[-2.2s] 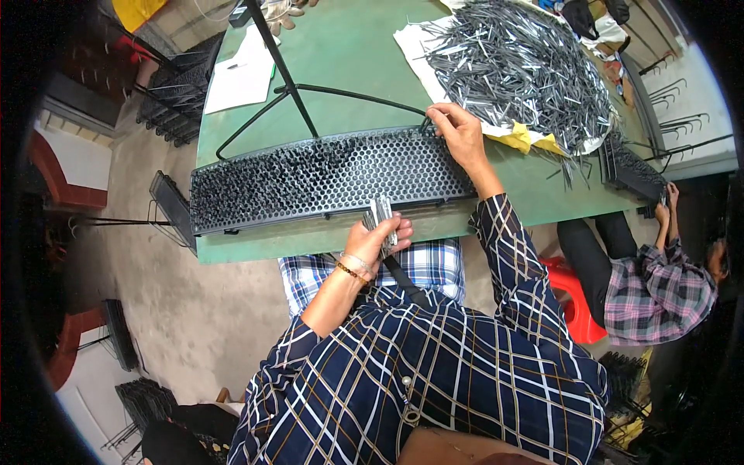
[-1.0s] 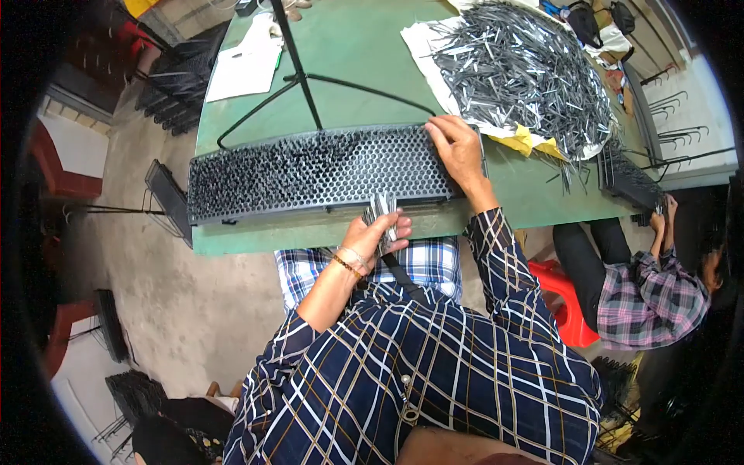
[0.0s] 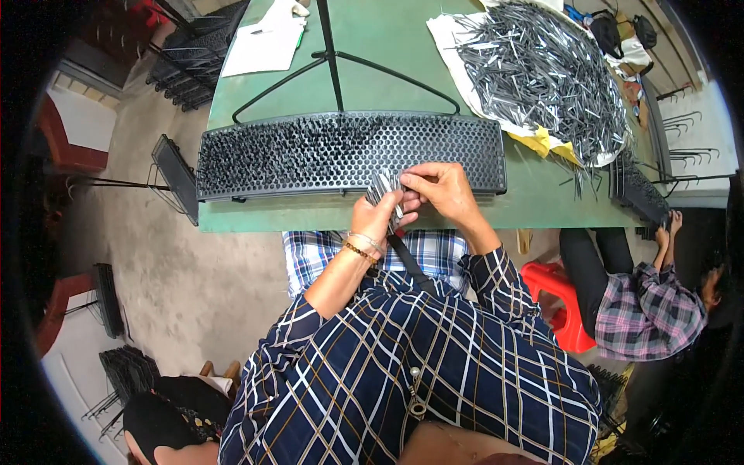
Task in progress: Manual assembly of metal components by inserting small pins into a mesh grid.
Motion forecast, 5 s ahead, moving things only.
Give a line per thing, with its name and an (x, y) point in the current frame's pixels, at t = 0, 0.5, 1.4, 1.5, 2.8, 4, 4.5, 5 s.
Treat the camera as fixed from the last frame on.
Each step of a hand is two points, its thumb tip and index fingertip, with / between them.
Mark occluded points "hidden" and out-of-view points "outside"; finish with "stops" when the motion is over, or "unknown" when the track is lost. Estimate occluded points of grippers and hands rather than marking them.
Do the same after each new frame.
left hand: (398, 192)/(405, 186) (398, 196)/(404, 192) (404, 202)/(408, 201) (404, 202)/(408, 201) (404, 198)/(408, 201) (400, 195)/(402, 196) (400, 195)/(402, 193) (400, 195)/(400, 190)
right hand: (406, 179)/(406, 178) (412, 166)/(411, 162) (393, 120)/(398, 114) (392, 120)/(397, 115) (402, 117)/(404, 110) (404, 146)/(406, 143) (402, 181)/(400, 178) (408, 181)/(402, 178)

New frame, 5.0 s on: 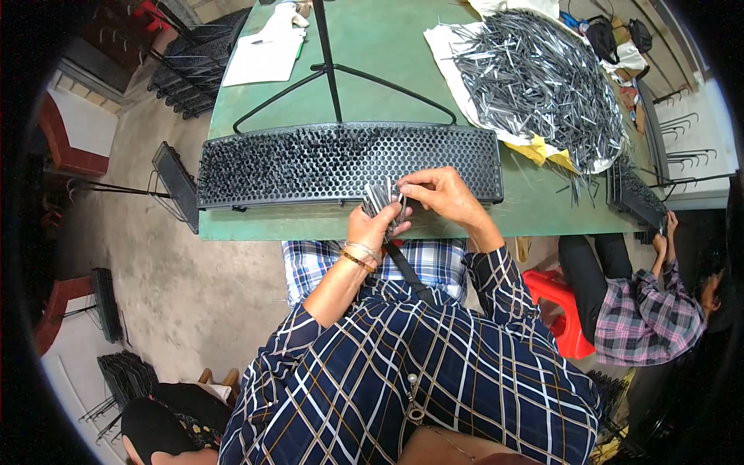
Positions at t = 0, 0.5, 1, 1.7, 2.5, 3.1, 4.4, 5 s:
left hand: (397, 204)/(398, 199) (404, 208)/(406, 208) (402, 209)/(407, 208) (399, 199)/(403, 196) (407, 211)/(411, 208) stops
right hand: (405, 190)/(400, 187) (423, 118)/(419, 114) (419, 125)/(417, 121) (399, 179)/(397, 177) (435, 126)/(434, 122) (426, 135)/(428, 127) (397, 119)/(394, 114) (385, 136)/(382, 129)

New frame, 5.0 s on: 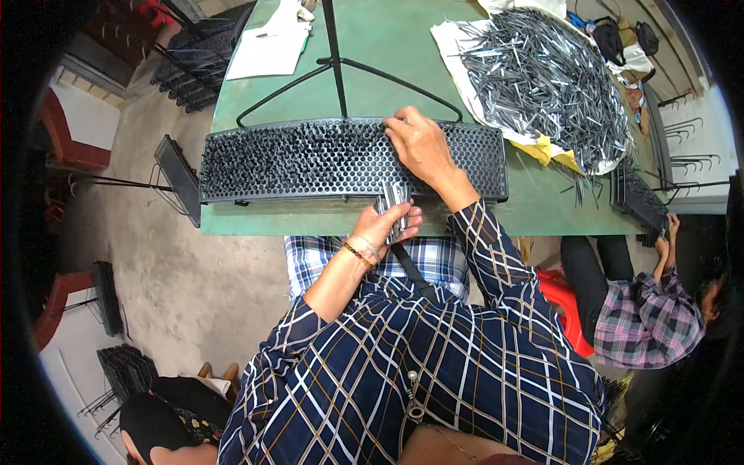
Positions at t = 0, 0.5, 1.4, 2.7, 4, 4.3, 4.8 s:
right hand: (391, 132)/(388, 125) (402, 183)/(402, 182) (416, 135)/(413, 128) (408, 191)/(410, 185) (423, 121)/(422, 115) (421, 124)/(422, 116) (419, 126)/(419, 117)

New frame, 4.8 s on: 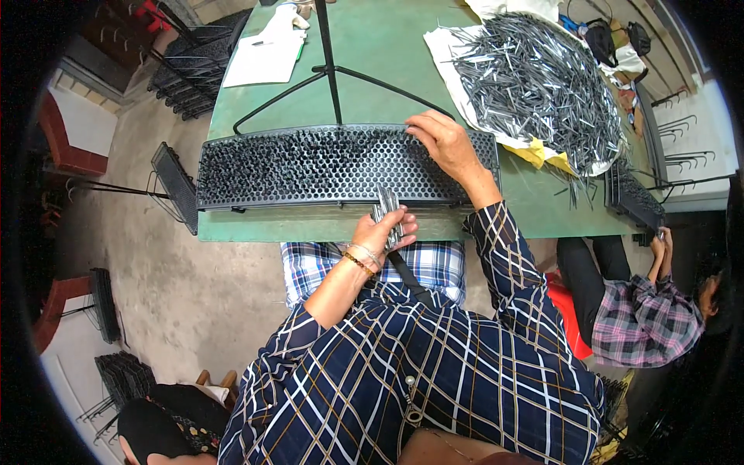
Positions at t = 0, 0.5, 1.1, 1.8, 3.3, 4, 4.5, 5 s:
left hand: (403, 210)/(407, 211) (403, 210)/(408, 210) (401, 207)/(407, 210) (406, 211)/(412, 213) (388, 198)/(394, 209) (404, 211)/(412, 216) (402, 209)/(409, 214) (396, 209)/(400, 214)
right hand: (413, 132)/(413, 123) (413, 131)/(413, 122) (412, 142)/(411, 134) (404, 146)/(401, 147) (394, 158)/(400, 153) (395, 131)/(400, 119) (395, 135)/(401, 125) (389, 143)/(393, 135)

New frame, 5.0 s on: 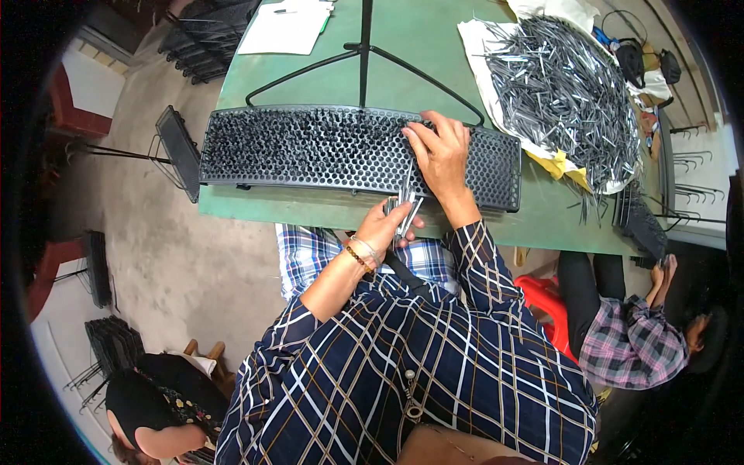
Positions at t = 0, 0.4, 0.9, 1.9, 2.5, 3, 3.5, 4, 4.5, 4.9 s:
bundle of metal pins: (403, 210) (395, 209) (385, 218) (397, 211) (393, 202) (390, 201) (390, 205) stops
small pinch of metal pins: hidden hidden hidden hidden hidden (417, 175) (430, 132) hidden hidden hidden
left hand: (409, 203)/(412, 208) (401, 209)/(403, 216) (393, 213)/(395, 223) (409, 206)/(413, 206) (407, 204)/(412, 202) (406, 195)/(410, 194) (406, 200)/(410, 200) stops
right hand: (411, 134)/(416, 126) (418, 191)/(404, 178) (420, 196)/(421, 185) (421, 130)/(419, 117) (411, 170)/(412, 166) (429, 153)/(426, 153) (441, 115)/(440, 114) (435, 122)/(436, 116) (433, 125)/(435, 119) (426, 132)/(427, 125)

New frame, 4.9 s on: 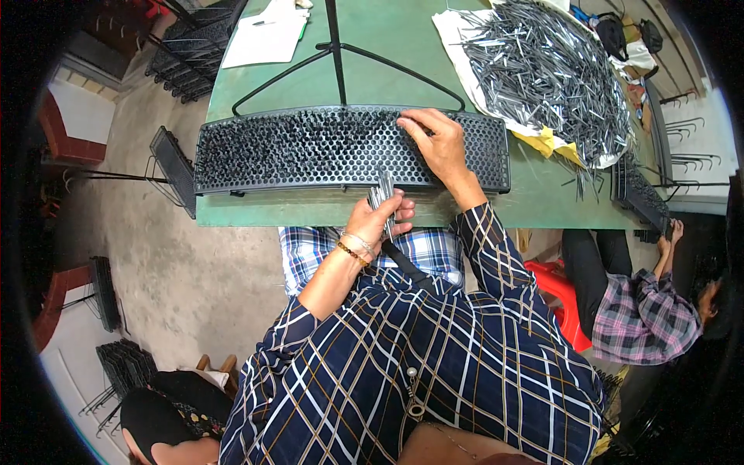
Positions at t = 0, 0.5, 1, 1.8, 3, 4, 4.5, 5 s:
right hand: (406, 123)/(407, 116) (404, 123)/(407, 117) (406, 125)/(407, 117) (412, 121)/(414, 115) (417, 113)/(417, 107) (405, 132)/(404, 130) (383, 122)/(385, 117) (381, 125)/(388, 123)

